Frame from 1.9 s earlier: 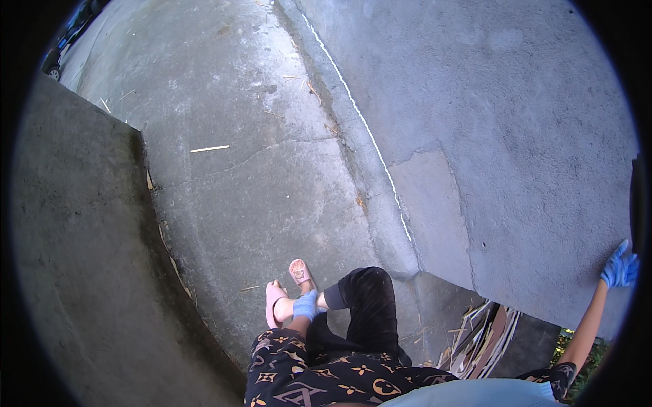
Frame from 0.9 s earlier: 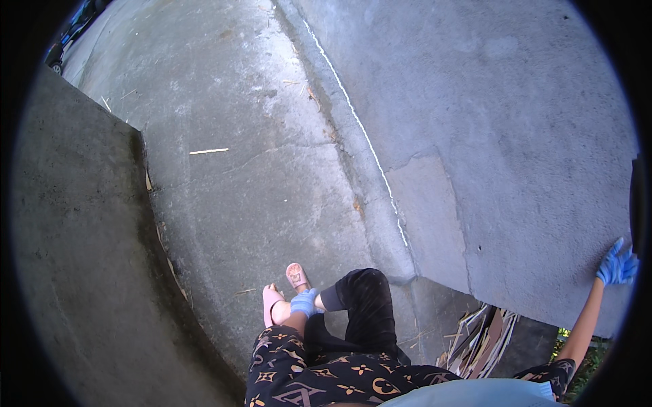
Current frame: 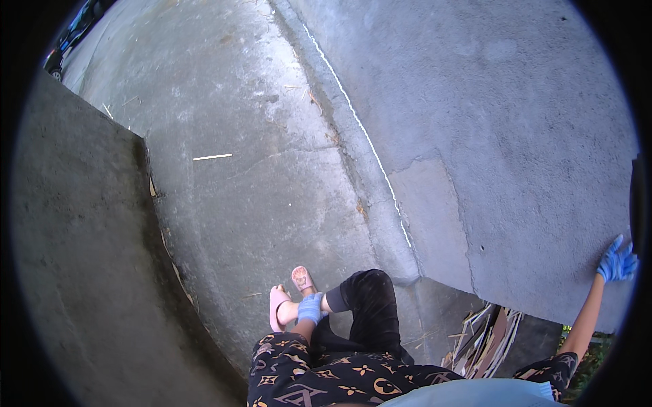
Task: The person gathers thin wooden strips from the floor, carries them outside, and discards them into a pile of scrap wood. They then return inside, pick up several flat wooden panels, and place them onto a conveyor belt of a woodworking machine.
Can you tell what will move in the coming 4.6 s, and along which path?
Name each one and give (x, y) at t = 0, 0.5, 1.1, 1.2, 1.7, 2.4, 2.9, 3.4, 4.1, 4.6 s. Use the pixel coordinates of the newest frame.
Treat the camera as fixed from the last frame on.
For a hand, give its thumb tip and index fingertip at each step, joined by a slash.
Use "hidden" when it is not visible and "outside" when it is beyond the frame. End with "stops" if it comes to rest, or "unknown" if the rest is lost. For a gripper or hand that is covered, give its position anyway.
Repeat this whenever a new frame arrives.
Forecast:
left hand: (327, 311)/(320, 298) (323, 309)/(316, 295) (301, 302)/(294, 297) (291, 290)/(282, 285) (245, 243)/(239, 247) (198, 127)/(199, 136) (180, 55)/(178, 62) (193, 22)/(192, 27) outside outside

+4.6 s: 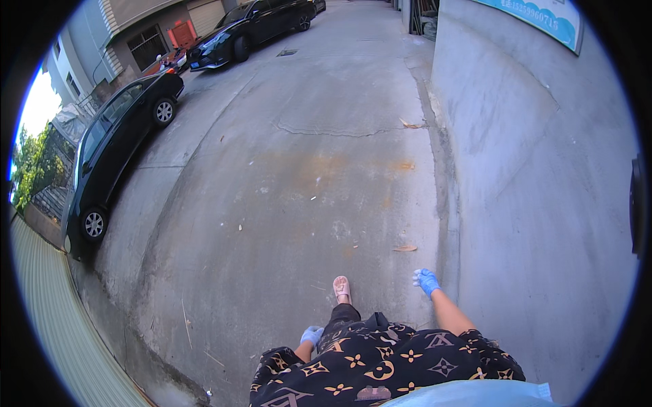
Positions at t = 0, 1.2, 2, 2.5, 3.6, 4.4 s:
left hand: (323, 328)/(321, 330) (342, 167)/(341, 171) (348, 94)/(346, 97) (362, 88)/(360, 92) (390, 59)/(388, 61) (393, 48)/(391, 50)
right hand: (417, 276)/(414, 274) (410, 143)/(408, 144) (412, 130)/(414, 133) (404, 81)/(403, 82) (418, 65)/(418, 66) (421, 57)/(420, 57)

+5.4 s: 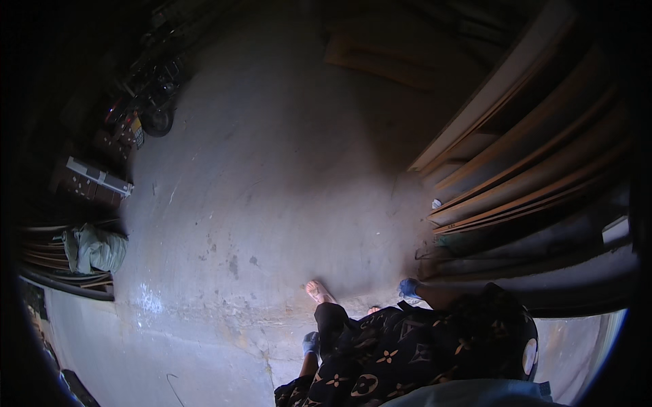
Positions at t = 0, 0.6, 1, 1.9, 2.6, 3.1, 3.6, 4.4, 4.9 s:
left hand: (316, 331)/(318, 334) (263, 248)/(265, 251) (265, 193)/(266, 194) (230, 124)/(229, 127) (255, 92)/(254, 96) (238, 66)/(237, 70) (254, 52)/(253, 54) (249, 34)/(249, 35) (262, 26)/(261, 28)
right hand: (398, 297)/(396, 292) (357, 239)/(357, 238) (349, 180)/(349, 181) (305, 108)/(305, 112) (297, 59)/(296, 60) (289, 55)/(291, 57) (295, 40)/(298, 42) (289, 33)/(291, 34) (288, 14)/(290, 15)

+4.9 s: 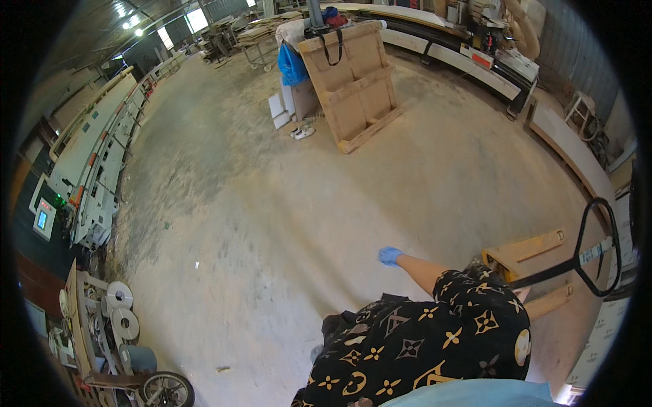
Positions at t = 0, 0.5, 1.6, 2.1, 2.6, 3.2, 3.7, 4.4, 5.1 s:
left hand: (326, 341)/(324, 341) (250, 278)/(248, 278) (212, 186)/(211, 191) (217, 127)/(217, 132) (222, 131)/(221, 135) (239, 80)/(239, 82) (254, 81)/(255, 84) (280, 51)/(279, 53) (288, 47)/(288, 49)
right hand: (378, 263)/(382, 261) (343, 239)/(349, 240) (266, 149)/(269, 151) (271, 126)/(273, 129) (257, 98)/(258, 99) (279, 94)/(279, 95) (288, 62)/(289, 63) (309, 58)/(309, 60) (315, 39)/(316, 39)

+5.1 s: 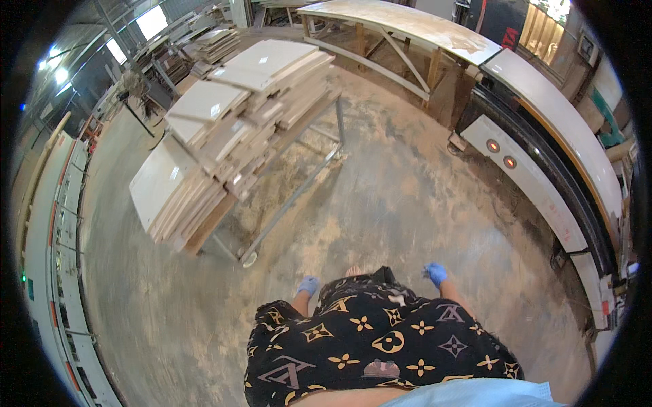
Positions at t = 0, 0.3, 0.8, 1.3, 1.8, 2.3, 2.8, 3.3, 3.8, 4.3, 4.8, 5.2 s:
wheeled metal cart stacked with wooden panels: (239, 134) (239, 134) (239, 134) (239, 134) (239, 134) (239, 134) (257, 138) (263, 145) (266, 141) (262, 149) (254, 149) (253, 150)
left hand: (319, 280)/(315, 281) (327, 213)/(323, 215) (339, 130)/(322, 137) (315, 90)/(307, 102) (330, 101)/(323, 108) (344, 100)/(340, 107) (352, 87)/(352, 95) (359, 92)/(361, 99) (360, 91)/(362, 99) (355, 96)/(357, 105) (351, 99)/(354, 109) (341, 93)/(343, 100)
right hand: (424, 269)/(423, 268) (431, 267)/(431, 269) (451, 165)/(451, 166) (417, 125)/(419, 127) (402, 90)/(404, 93) (307, 57)/(306, 61) (275, 54)/(276, 62) (283, 62)/(283, 68) (283, 61)/(283, 67) (282, 65)/(282, 70) (278, 64)/(276, 68) (276, 67)/(276, 72)

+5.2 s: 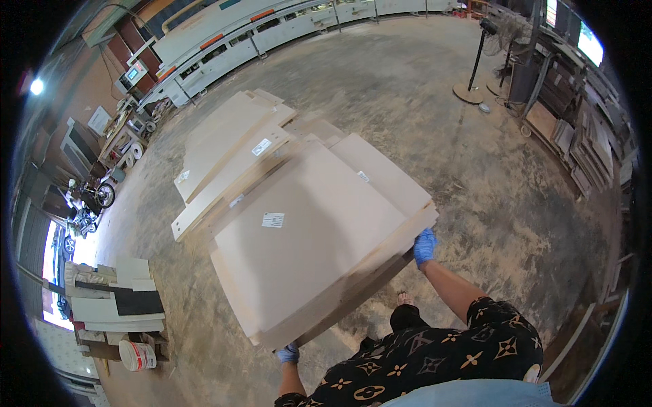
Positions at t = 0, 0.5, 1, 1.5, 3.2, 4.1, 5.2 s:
wheeled metal cart stacked with wooden panels: (285, 206) (286, 205) (294, 205) (297, 204) (286, 200) (286, 189) (283, 196)
left hand: (291, 334)/(288, 332) (293, 323)/(285, 323) (306, 320)/(292, 319) (318, 320)/(298, 319) (317, 313)/(298, 314) (313, 308)/(301, 309) (322, 357)/(308, 361)
right hand: (423, 227)/(420, 227) (409, 218)/(409, 222) (419, 200)/(412, 201) (419, 192)/(412, 196) (407, 185)/(401, 188) (407, 183)/(405, 184) (376, 249)/(380, 233)

